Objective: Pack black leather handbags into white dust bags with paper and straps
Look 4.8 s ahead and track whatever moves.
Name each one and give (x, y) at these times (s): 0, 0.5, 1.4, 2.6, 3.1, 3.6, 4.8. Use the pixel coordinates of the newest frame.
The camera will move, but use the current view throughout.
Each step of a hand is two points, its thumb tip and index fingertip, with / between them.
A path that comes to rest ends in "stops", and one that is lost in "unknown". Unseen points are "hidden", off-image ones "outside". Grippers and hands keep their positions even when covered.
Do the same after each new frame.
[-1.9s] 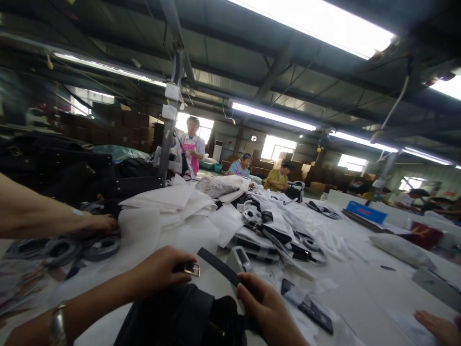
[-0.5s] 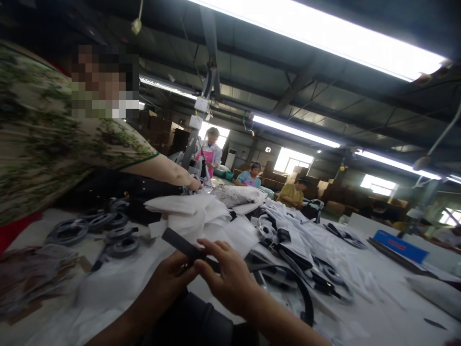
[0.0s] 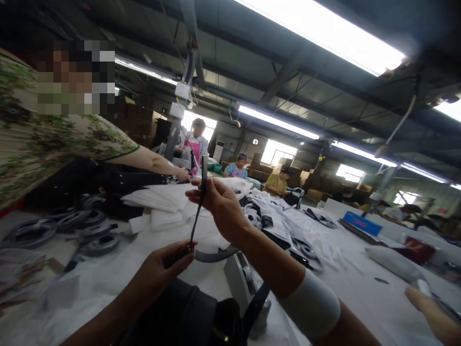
black leather handbag with buckle strap: (184, 317) (194, 314) (182, 310) (160, 317) (165, 301) (149, 316) (175, 305)
left hand: (197, 254)/(198, 242) (198, 259)/(189, 270) (195, 264)/(195, 240) (192, 260)/(187, 255) (188, 260)/(188, 250) (188, 259)/(188, 247) (183, 263)/(182, 250)
right hand: (204, 178)/(193, 187) (180, 248)/(179, 243) (202, 243)/(201, 236) (185, 253)/(182, 252) (166, 250)/(164, 232) (114, 284)/(106, 267) (206, 232)/(210, 239)

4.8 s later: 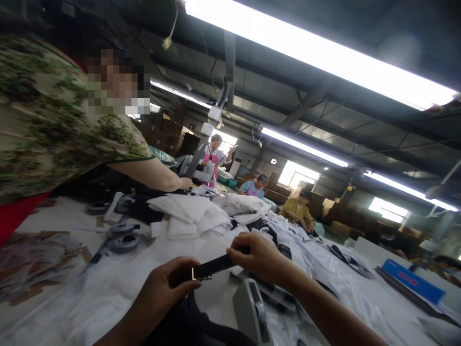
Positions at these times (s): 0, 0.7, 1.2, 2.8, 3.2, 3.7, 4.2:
black leather handbag with buckle strap: (191, 327) (190, 333) (180, 326) (180, 330) (166, 343) (181, 339) (201, 338)
left hand: (201, 281)/(201, 265) (201, 280)/(200, 264) (190, 267)/(189, 251) unknown
right hand: (228, 251)/(231, 260) (211, 270)/(205, 270) (205, 266)/(214, 220) (210, 279)/(209, 264) (221, 262)/(211, 247) (253, 245)/(244, 253) (237, 281)/(234, 266)

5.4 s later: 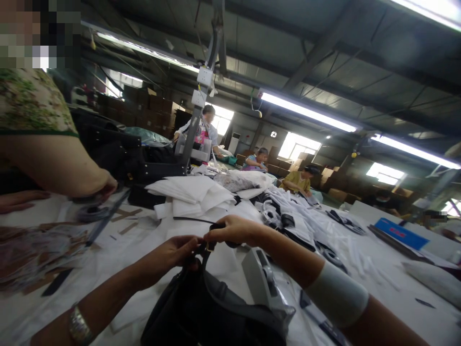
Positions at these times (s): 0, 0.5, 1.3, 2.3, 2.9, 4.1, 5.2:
left hand: (202, 238)/(211, 246) (193, 262)/(197, 249) (197, 268)/(195, 257) (197, 271)/(195, 260) (197, 276)/(195, 263) (197, 280)/(196, 269) (190, 269)/(188, 259)
right hand: (204, 239)/(211, 243) (212, 245)/(214, 242) (217, 256)/(212, 251) (201, 275)/(194, 260) (203, 279)/(195, 267) (200, 278)/(192, 275) (195, 290)/(181, 255)

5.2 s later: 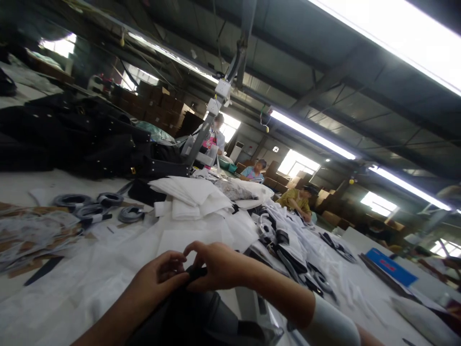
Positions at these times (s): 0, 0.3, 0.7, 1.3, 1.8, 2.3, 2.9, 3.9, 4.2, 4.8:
black leather handbag with buckle strap: (194, 319) (196, 314) (202, 312) (214, 312) (231, 322) (215, 305) (217, 303) (212, 300) (217, 296) (226, 309)
left hand: (190, 271)/(187, 262) (174, 263)/(171, 258) (186, 273)/(186, 255) (202, 265)/(197, 257) (234, 285)/(232, 270) (219, 256)/(209, 242) (211, 250)/(209, 235) (213, 276)/(208, 261) (214, 260)/(208, 256) (223, 265)/(217, 256)
right hand: (193, 294)/(183, 256) (207, 285)/(193, 257) (199, 279)/(199, 258) (255, 212)/(245, 207) (244, 233)/(231, 220) (222, 270)/(215, 276) (204, 267)/(204, 249) (214, 296)/(218, 276) (228, 267)/(228, 254) (250, 241)/(234, 248)

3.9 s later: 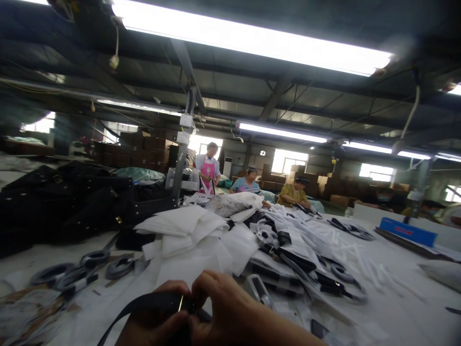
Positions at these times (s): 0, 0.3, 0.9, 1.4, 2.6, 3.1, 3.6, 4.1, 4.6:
black leather handbag with buckle strap: (189, 333) (194, 327) (199, 337) (205, 341) outside outside outside (157, 344) outside
translucent white paper strip: hidden hidden hidden hidden hidden hidden hidden (50, 336) (78, 327)
left hand: (185, 306)/(184, 291) (187, 287)/(186, 285) (194, 289)/(193, 283) (189, 283)/(192, 279) (162, 258)/(168, 253) (177, 263)/(178, 268) (111, 314)/(111, 308) (90, 277)/(84, 279) (113, 251)/(114, 250)
right hand: (191, 327)/(195, 303) (200, 290)/(201, 276) (212, 255)/(205, 268) (240, 234)/(238, 228) (303, 290)/(294, 280) unknown

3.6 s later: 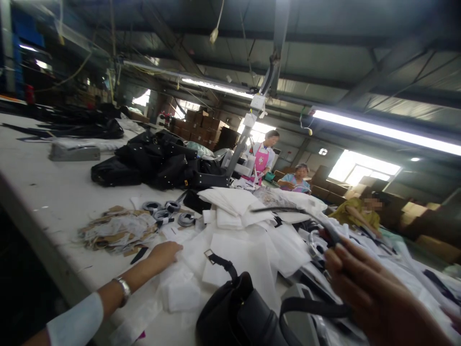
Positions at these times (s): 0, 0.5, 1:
black leather handbag with buckle strap: (246, 320) (245, 310) (269, 345)
translucent white paper strip: hidden (159, 249) (190, 261)
left hand: (184, 252)/(184, 247) (180, 222)/(175, 221) (213, 214)/(207, 212)

